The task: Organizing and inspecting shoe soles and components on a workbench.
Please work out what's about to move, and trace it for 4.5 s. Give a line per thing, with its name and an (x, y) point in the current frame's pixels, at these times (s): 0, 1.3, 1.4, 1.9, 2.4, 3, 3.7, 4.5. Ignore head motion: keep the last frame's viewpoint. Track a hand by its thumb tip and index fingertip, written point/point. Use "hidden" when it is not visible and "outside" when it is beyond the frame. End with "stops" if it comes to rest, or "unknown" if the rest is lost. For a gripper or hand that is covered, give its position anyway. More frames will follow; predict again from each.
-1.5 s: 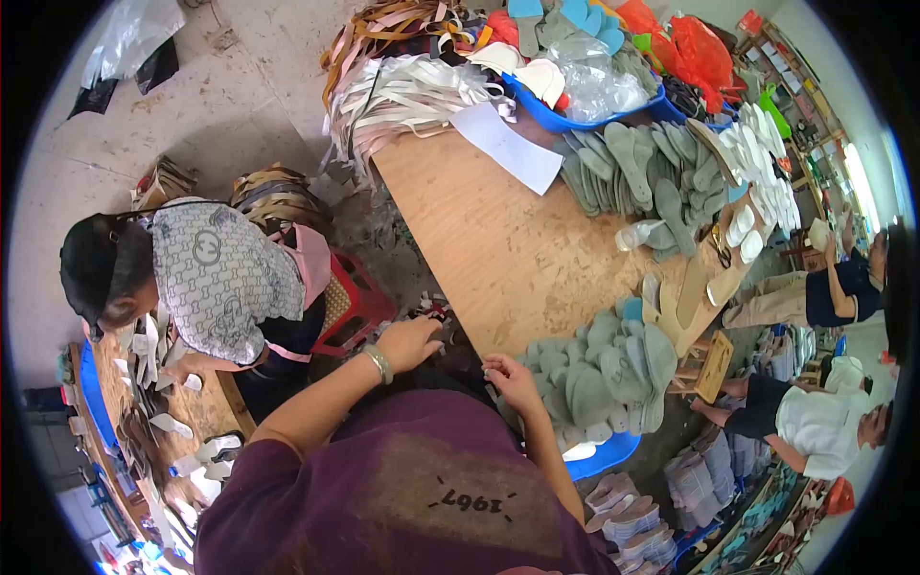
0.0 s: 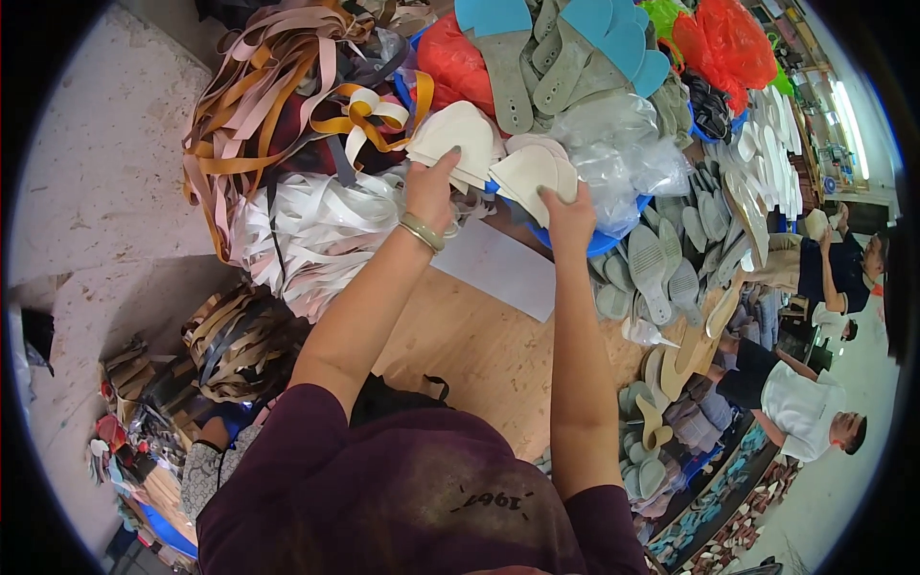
stack of cream toe pieces: (454, 139) (377, 317) (380, 317) (389, 321) stops
stack of cream and dark toe pieces: (535, 174) (466, 346) (470, 348) (477, 358) stops
clear plastic bag: (621, 151) (621, 151) (621, 151) (621, 151) (621, 151) (631, 162) (577, 150) (491, 141)
left hand: (456, 150)/(449, 141) (374, 321)/(371, 308) (374, 320)/(371, 308) (353, 325)/(335, 311) (570, 229)/(608, 183) (569, 196)/(596, 158) (508, 176)/(508, 141) (437, 149)/(457, 146)
right hand: (542, 191)/(565, 185) (489, 356)/(493, 331) (491, 359)/(495, 338) (505, 354)/(518, 334) (610, 225)/(639, 188) (575, 176)/(577, 169) (555, 171)/(588, 142) (493, 206)/(497, 181)

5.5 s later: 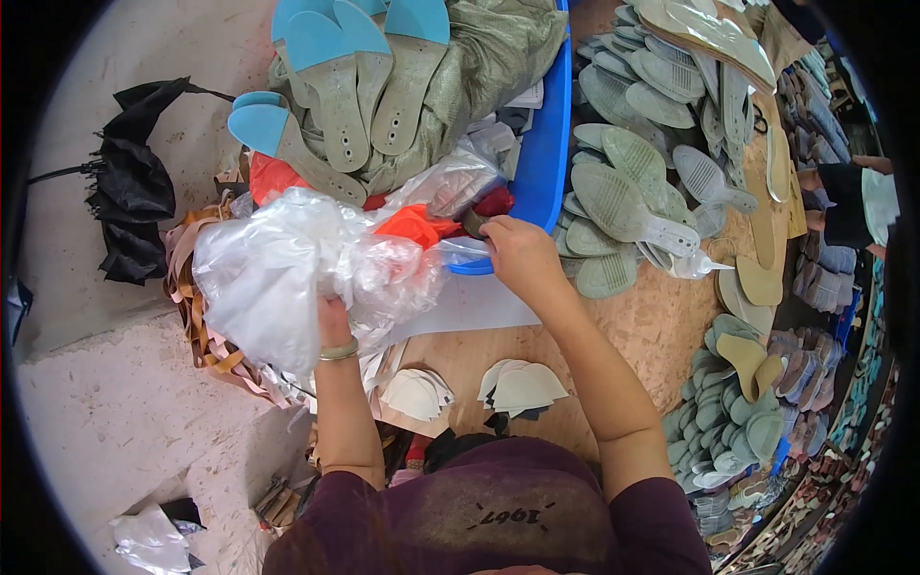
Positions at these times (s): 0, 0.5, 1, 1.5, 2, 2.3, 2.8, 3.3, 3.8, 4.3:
clear plastic bag: (302, 273) (453, 219) (446, 178) (429, 176) stops
filled red plastic bag: (273, 177) (273, 177) (273, 177) (285, 182) (297, 155) (301, 148) (263, 184) (284, 190) stops
left hand: (307, 273)/(314, 260) (430, 225)/(429, 191) (506, 189)/(505, 156) (285, 184)/(256, 184) (336, 137)/(305, 116) (348, 134)/(308, 110) (326, 199)/(270, 179) (456, 266)/(449, 227) (555, 443)/(560, 424) (650, 536)/(649, 531)
right hand: (497, 241)/(490, 233) (520, 254)/(528, 208) (513, 215)/(517, 173) (521, 202)/(528, 178) (522, 196)/(527, 178) (521, 193)/(521, 175) (527, 210)/(528, 183) (560, 438)/(559, 420) (621, 485)/(621, 471) (650, 488)/(649, 478)

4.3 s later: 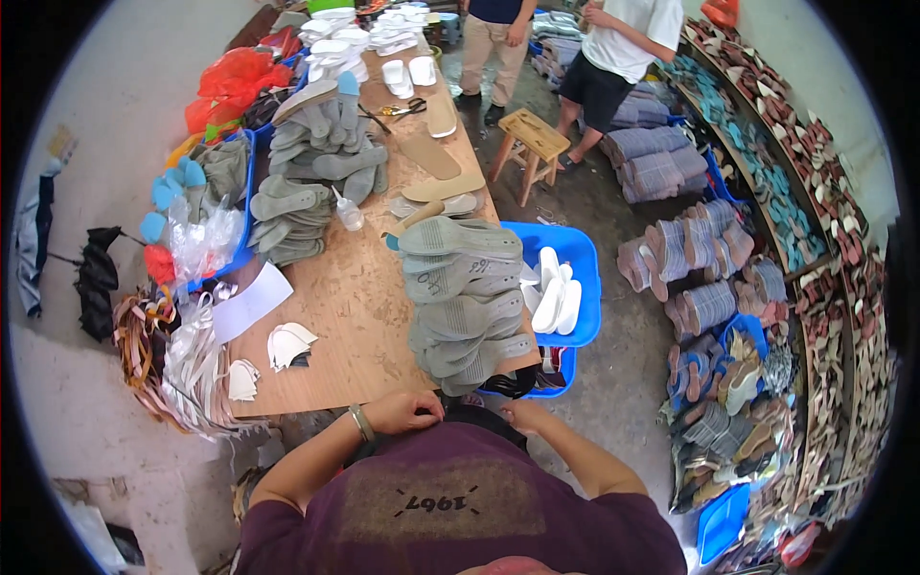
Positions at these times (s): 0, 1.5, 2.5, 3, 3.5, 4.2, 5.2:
left hand: (436, 419)/(439, 418) (626, 405)/(625, 401) (619, 339)/(612, 338) (588, 339)/(578, 342) (612, 336)/(604, 341) (577, 315)/(574, 317) (582, 205)/(579, 211)
right hand: (506, 417)/(500, 410) (623, 486)/(624, 480) (675, 436)/(675, 431) (691, 358)/(687, 359) (702, 293)/(698, 293) (660, 238)/(654, 240) (618, 161)/(614, 163)

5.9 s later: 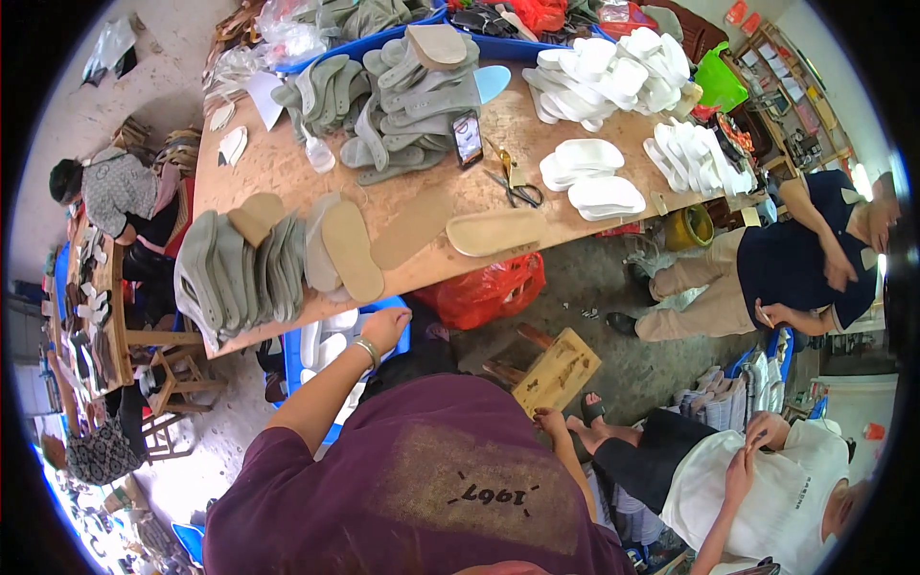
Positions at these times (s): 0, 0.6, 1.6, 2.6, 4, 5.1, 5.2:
left hand: (407, 317)/(407, 313) (388, 255)/(386, 249) (444, 155)/(430, 160) (453, 230)/(441, 223) (467, 258)/(429, 237) (457, 236)/(424, 214) (456, 230)/(424, 207)
right hand: (533, 414)/(532, 408) (559, 329)/(554, 323) (606, 291)/(602, 290) (594, 263)/(590, 262) (598, 261)/(590, 256) (583, 295)/(579, 287) (584, 296)/(583, 289)

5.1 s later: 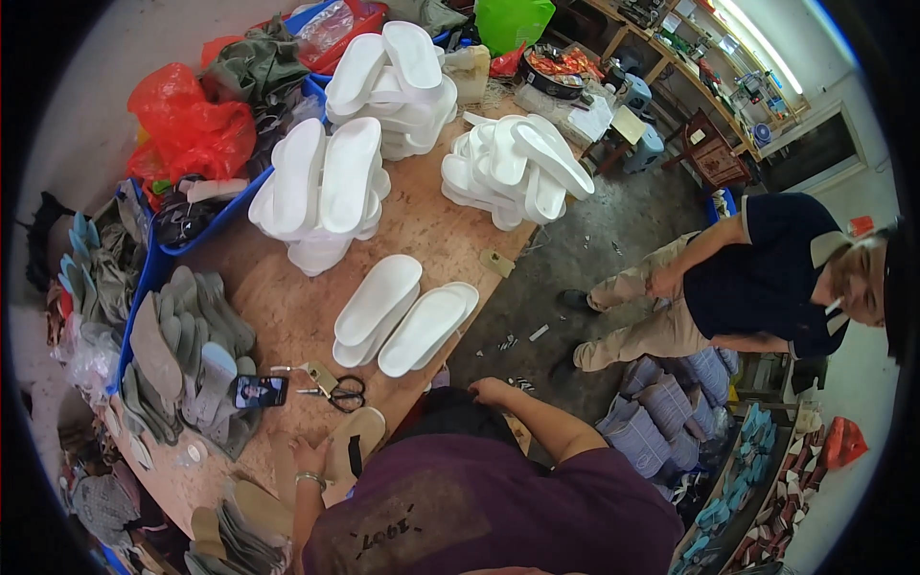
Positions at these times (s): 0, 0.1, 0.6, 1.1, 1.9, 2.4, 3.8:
left hand: (331, 442)/(296, 434) (327, 437)/(291, 429) (331, 435)/(297, 421) (326, 471)/(316, 466) (325, 454)/(325, 453) stops
right hand: (476, 404)/(470, 392) (478, 404)/(474, 392) (506, 461)/(504, 452) (496, 437)/(491, 430) (488, 444)/(480, 433) (474, 408)/(480, 372) (401, 505)/(390, 499)

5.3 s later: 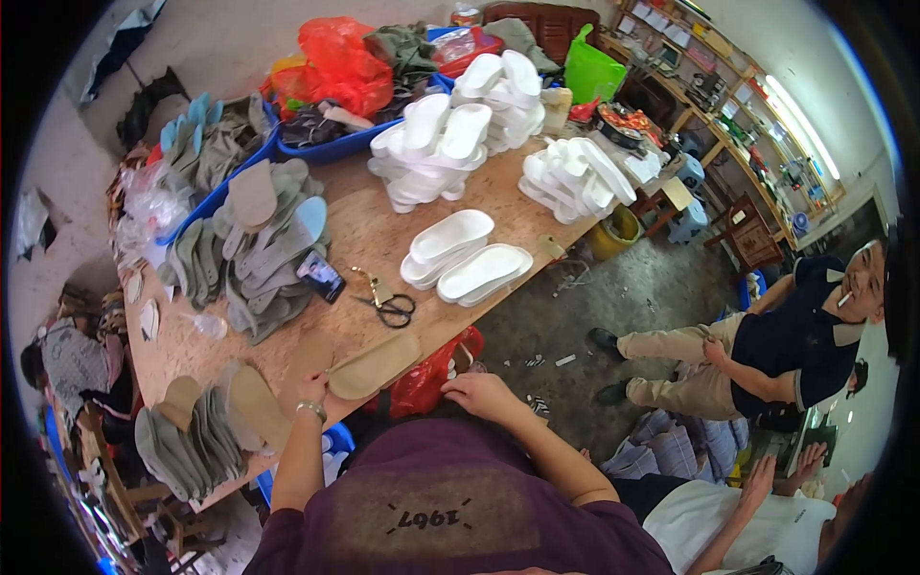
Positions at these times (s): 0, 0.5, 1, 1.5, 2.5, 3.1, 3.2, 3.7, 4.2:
left hand: (324, 375)/(325, 373) (332, 370)/(333, 371) (321, 381)/(319, 379) (377, 347)/(370, 336) (385, 365)/(374, 344) (407, 334)/(392, 318) (413, 331)/(397, 316) (408, 297)/(392, 287) (379, 131)/(356, 114)
right hand: (452, 395)/(448, 390) (466, 398)/(463, 394) (481, 346)/(478, 343) (530, 378)/(527, 377) (522, 369)/(519, 365) (535, 296)/(528, 295) (531, 280)/(526, 280) (495, 217)/(490, 215) (493, 206)/(485, 216)

